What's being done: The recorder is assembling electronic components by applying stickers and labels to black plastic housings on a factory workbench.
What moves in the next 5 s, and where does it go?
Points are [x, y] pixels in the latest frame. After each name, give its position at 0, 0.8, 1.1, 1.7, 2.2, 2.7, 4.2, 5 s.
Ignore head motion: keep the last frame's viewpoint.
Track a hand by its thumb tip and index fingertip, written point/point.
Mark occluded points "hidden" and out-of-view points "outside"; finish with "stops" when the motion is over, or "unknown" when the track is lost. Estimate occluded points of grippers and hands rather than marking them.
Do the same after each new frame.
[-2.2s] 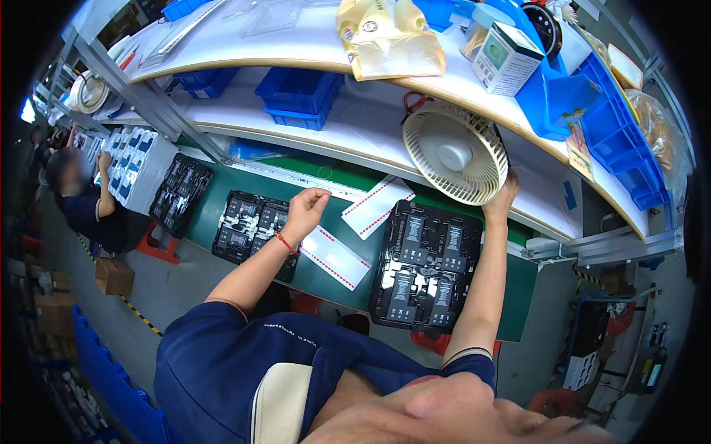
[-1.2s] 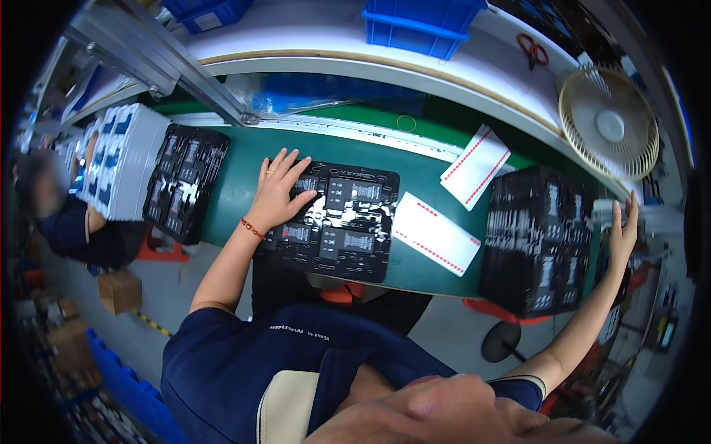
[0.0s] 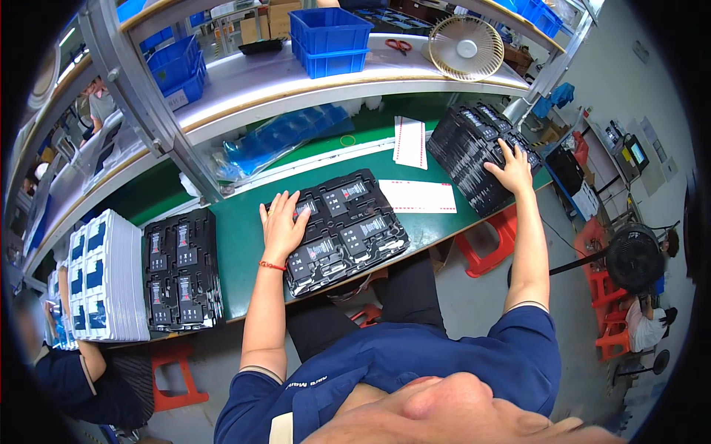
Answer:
right hand: [487, 166]/[501, 139] [503, 54]/[487, 51] [497, 55]/[481, 51] [399, 186]/[396, 177] [393, 190]/[394, 188] [397, 189]/[396, 189] [370, 224]/[368, 219] [394, 218]/[397, 206]

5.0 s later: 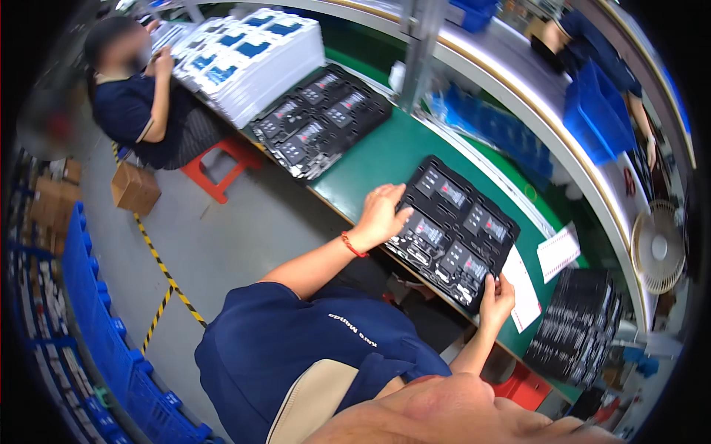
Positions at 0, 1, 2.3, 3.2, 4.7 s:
black plastic battery tray: [452, 231] [317, 117] stops
black phone battery: [464, 263] [348, 110] [308, 142] stops
left hand: [408, 212]/[401, 185] [282, 149]/[270, 139] [282, 142]/[261, 141] [287, 137]/[270, 133] [435, 192]/[443, 172]
right hand: [488, 277]/[499, 272] [370, 108]/[377, 91] [580, 280]/[607, 275] [588, 286]/[614, 287] [509, 264]/[520, 259]

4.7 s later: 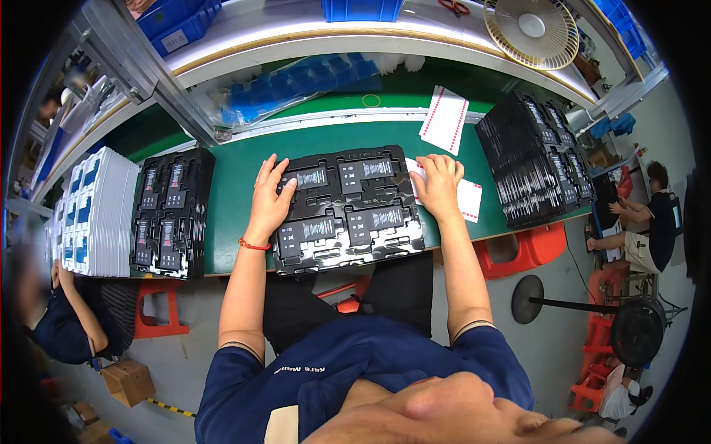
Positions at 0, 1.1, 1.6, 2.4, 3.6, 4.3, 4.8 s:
black phone battery: [306, 179] [298, 182] [283, 182] [275, 176] [297, 175] [280, 181] [280, 181]
left hand: [293, 182]/[286, 160] [293, 206]/[303, 179] [298, 185]/[298, 173] [300, 174]/[297, 169] [302, 198]/[299, 185] [353, 196]/[360, 178] [356, 171]/[352, 168]
right hand: [415, 174]/[419, 161] [425, 172]/[427, 171] [365, 147]/[366, 147] [306, 164]/[297, 147] [423, 166]/[426, 160] [426, 176]/[429, 175] [389, 147]/[387, 143]

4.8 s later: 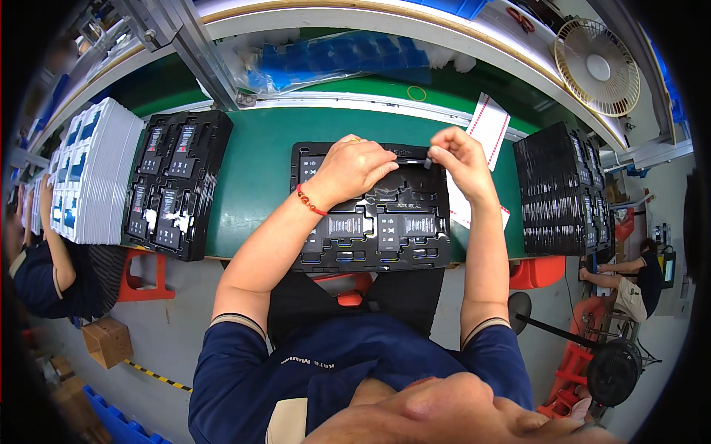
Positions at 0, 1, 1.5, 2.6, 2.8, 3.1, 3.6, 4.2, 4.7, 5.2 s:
black phone battery: [408, 229] [408, 229] [408, 229] [413, 223] [416, 218] [411, 215] [410, 215] [408, 214] [412, 227] [412, 227]
left hand: [394, 168]/[389, 164] [392, 168]/[390, 159] [388, 178]/[388, 168] [385, 247]/[406, 228] [394, 242]/[402, 228] [402, 224]/[404, 215] unknown
right hand: [433, 150]/[432, 145] [416, 160]/[415, 140] [411, 171]/[412, 160] [468, 192]/[471, 195] [447, 208]/[449, 205] [419, 207]/[416, 193] [414, 212]/[409, 198] [417, 223]/[417, 215] [465, 190]/[470, 181] [478, 188]/[479, 191]

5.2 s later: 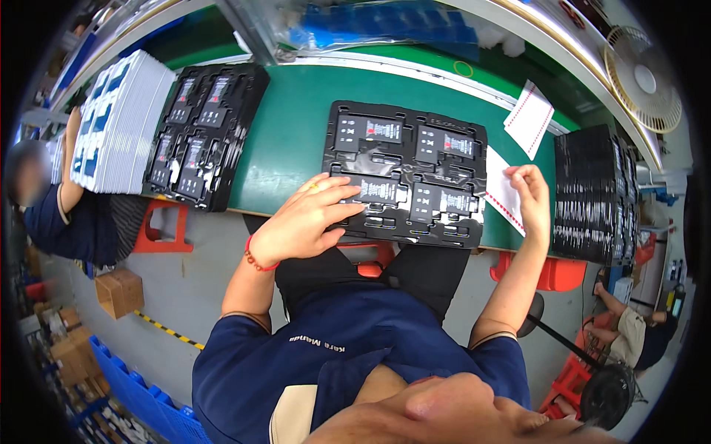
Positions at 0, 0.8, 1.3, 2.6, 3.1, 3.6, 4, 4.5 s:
black plastic battery tray: [405, 173] [405, 173] [405, 173] [404, 167] [404, 157] [321, 164] [200, 135] [207, 125]
black phone battery: [370, 131] [370, 131] [370, 131] [374, 127] [379, 120] [267, 130] [162, 167] [170, 151]
black phone battery: [447, 144] [447, 144] [447, 144] [447, 143] [449, 140] [354, 107] [186, 106] [191, 94]
black phone battery: [442, 202] hidden hidden [446, 196] [446, 190] [379, 167] [222, 112] [227, 96]
black phone battery: [371, 191] [353, 183] [356, 180] [371, 185] [375, 176] [283, 192] [200, 174] [205, 154]
left hand: [338, 229]/[361, 207] [358, 187]/[360, 179] [360, 185]/[359, 178] [355, 201]/[326, 161] [353, 181]/[331, 154] [247, 186]/[241, 167] [174, 189]/[168, 192] [190, 174]/[170, 178]
right hand: [514, 174]/[514, 176] [373, 176]/[372, 162] [372, 178]/[374, 162] [462, 193]/[489, 166] [475, 174]/[487, 163] [457, 166]/[450, 148] [458, 183]/[457, 168] [463, 193]/[463, 179]

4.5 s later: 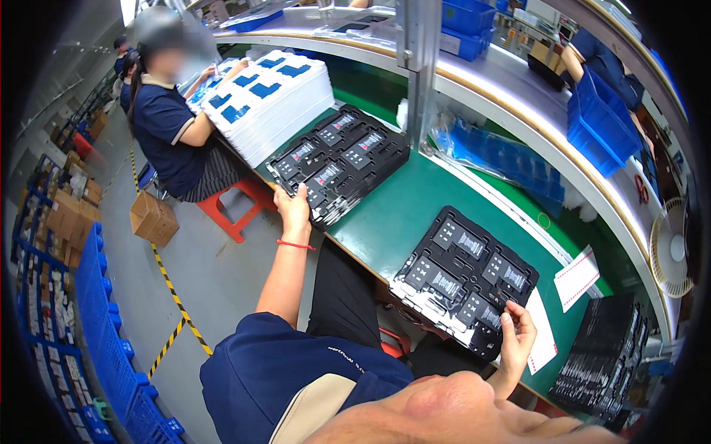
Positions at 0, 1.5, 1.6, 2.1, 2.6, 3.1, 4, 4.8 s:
black phone battery: [295, 157] [340, 126] stops
black phone battery: [338, 127] [365, 145] stops
black phone battery: [364, 148] [326, 178] stops
black phone battery: [321, 180] [300, 156] stops
black phone battery: [507, 274] [512, 272] [513, 272] [510, 260] [507, 261] [510, 263] [501, 273] [501, 273]
black phone battery: [481, 314] [481, 314] [481, 314] [481, 314] [481, 314] [481, 314] [481, 314] [497, 302]
left hand: [302, 185]/[283, 176] [489, 274]/[500, 266] [494, 271]/[503, 264] [504, 260]/[509, 255] [504, 260]/[509, 255] [505, 261]/[509, 257] [481, 290]/[491, 280] [475, 306]/[482, 298]
right hand: [503, 314]/[507, 304] [555, 320]/[556, 321] [553, 310]/[554, 311] [517, 257]/[520, 244] [513, 260]/[518, 245] [519, 266]/[521, 263] [550, 352]/[553, 350] [517, 312]/[522, 304]

